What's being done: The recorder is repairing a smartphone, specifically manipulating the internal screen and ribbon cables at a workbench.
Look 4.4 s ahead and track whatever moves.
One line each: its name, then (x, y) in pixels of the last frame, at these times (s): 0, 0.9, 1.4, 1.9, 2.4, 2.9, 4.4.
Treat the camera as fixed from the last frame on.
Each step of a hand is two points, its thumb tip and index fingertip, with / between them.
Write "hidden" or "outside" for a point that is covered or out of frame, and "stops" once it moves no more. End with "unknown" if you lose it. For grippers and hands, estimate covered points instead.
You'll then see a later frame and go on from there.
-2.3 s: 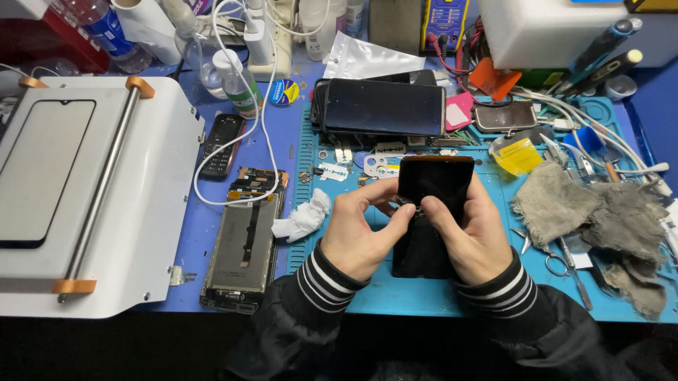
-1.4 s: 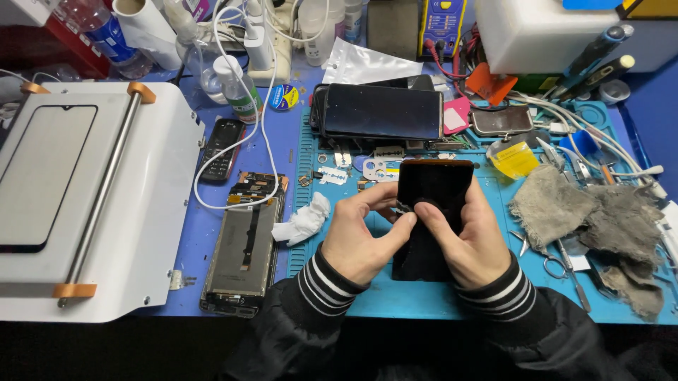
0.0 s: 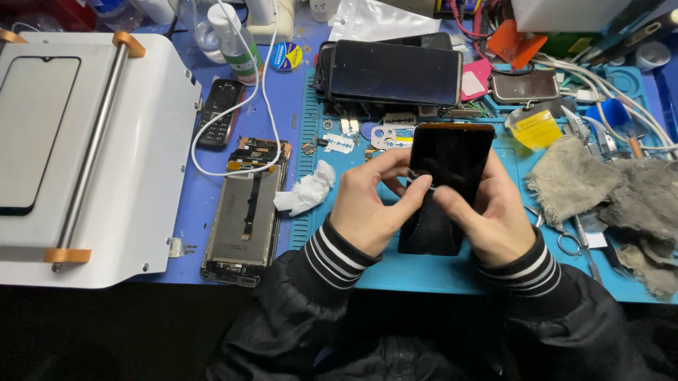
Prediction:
left hand: (433, 179)/(434, 161) (436, 189)/(436, 164) (438, 174)/(437, 163) (439, 199)/(447, 157) (425, 169)/(443, 160) (413, 160)/(435, 154) (407, 153)/(388, 190)
right hand: (440, 190)/(449, 142) (453, 176)/(450, 140) (439, 197)/(448, 144) (434, 175)/(450, 133) (427, 188)/(450, 137) (427, 179)/(453, 136) (424, 183)/(453, 133)

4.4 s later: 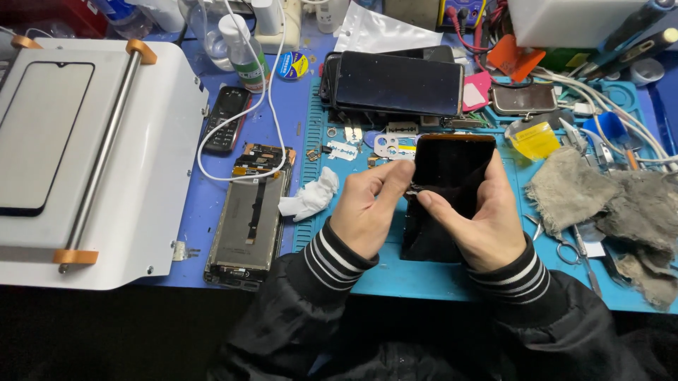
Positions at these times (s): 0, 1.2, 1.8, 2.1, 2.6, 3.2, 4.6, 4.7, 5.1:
left hand: (407, 163)/(388, 199) (417, 193)/(436, 164) (417, 184)/(435, 166) (426, 208)/(440, 172) (415, 188)/(437, 166) (419, 178)/(436, 169) (422, 183)/(436, 171) (419, 175)/(430, 168) (417, 200)/(436, 165)
right hand: (424, 192)/(452, 144) (430, 180)/(451, 148) (422, 202)/(451, 150) (431, 179)/(456, 147) (426, 196)/(454, 151) (423, 195)/(452, 147) (421, 191)/(449, 148) (421, 195)/(449, 150) (427, 181)/(449, 145)

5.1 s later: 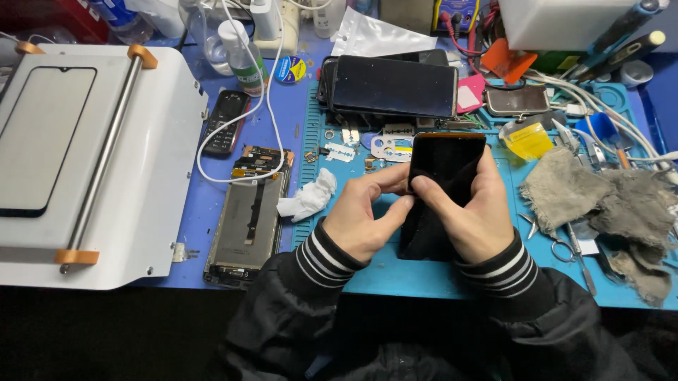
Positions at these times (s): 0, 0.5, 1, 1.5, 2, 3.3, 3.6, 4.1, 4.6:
left hand: (410, 198)/(429, 164) (407, 178)/(424, 170) (421, 192)/(430, 168) (411, 196)/(427, 171) (406, 175)/(419, 165) (421, 198)/(430, 178) (428, 187)/(434, 178) (428, 194)/(434, 182) (417, 176)/(426, 179)
right hand: (420, 180)/(441, 144) (412, 194)/(442, 147) (417, 185)/(445, 144) (429, 179)/(447, 145) (413, 195)/(441, 148) (424, 181)/(439, 143) (423, 192)/(443, 147) (440, 177)/(445, 145) (427, 201)/(441, 150)

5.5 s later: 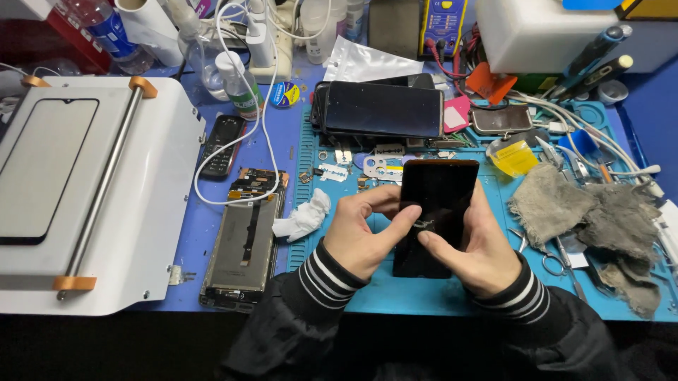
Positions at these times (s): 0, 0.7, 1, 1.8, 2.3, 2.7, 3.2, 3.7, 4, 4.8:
left hand: (421, 208)/(427, 200) (401, 195)/(414, 195) (417, 213)/(423, 197) (418, 213)/(421, 198) (423, 220)/(425, 191) (407, 209)/(420, 193) (424, 231)/(430, 194) (405, 207)/(423, 188) (415, 237)/(429, 191) (409, 222)/(431, 189)
right hand: (425, 231)/(438, 170) (426, 220)/(439, 168) (422, 237)/(438, 171) (423, 234)/(431, 169) (421, 213)/(434, 160) (420, 224)/(431, 167) (410, 210)/(434, 163) (418, 214)/(438, 169) (406, 205)/(436, 169) (411, 203)/(438, 166)

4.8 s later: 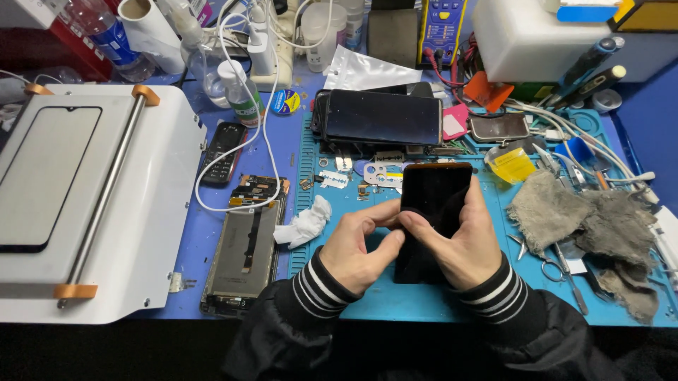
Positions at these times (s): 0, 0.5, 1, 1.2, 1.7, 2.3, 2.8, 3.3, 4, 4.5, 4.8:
left hand: (406, 232)/(427, 199) (405, 214)/(421, 203) (414, 244)/(427, 206) (399, 210)/(416, 207) (404, 231)/(425, 206) (405, 222)/(426, 202) (397, 209)/(418, 201) (404, 226)/(422, 207) (403, 218)/(417, 203) (420, 243)/(423, 202) (401, 214)/(415, 201)
right hand: (408, 213)/(434, 177) (409, 235)/(438, 182) (409, 218)/(435, 177) (406, 228)/(432, 186) (413, 217)/(435, 180) (410, 239)/(436, 181) (407, 226)/(431, 172) (412, 214)/(427, 175) (411, 234)/(434, 185) (405, 224)/(429, 178) (412, 231)/(434, 178)

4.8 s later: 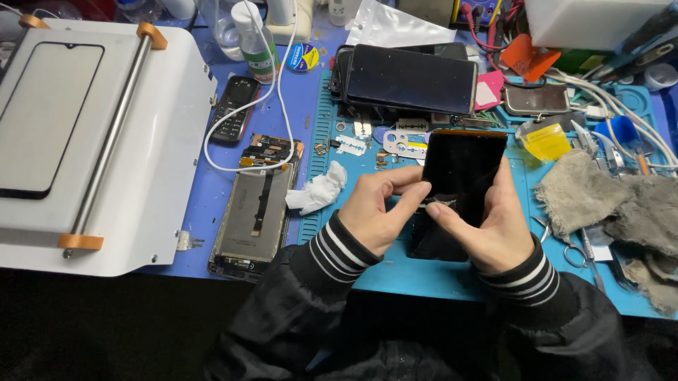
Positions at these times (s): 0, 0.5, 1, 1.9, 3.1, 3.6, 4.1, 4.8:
left hand: (428, 185)/(445, 172) (440, 218)/(452, 168) (428, 194)/(448, 172) (433, 196)/(449, 168) (450, 202)/(457, 179) (445, 198)/(448, 182) (447, 189)/(455, 180) (446, 220)/(452, 178)
right hand: (438, 203)/(468, 147) (428, 191)/(460, 142) (438, 199)/(466, 146) (439, 190)/(463, 149) (439, 197)/(460, 147) (444, 197)/(462, 148) (447, 198)/(464, 148) (446, 191)/(463, 140)

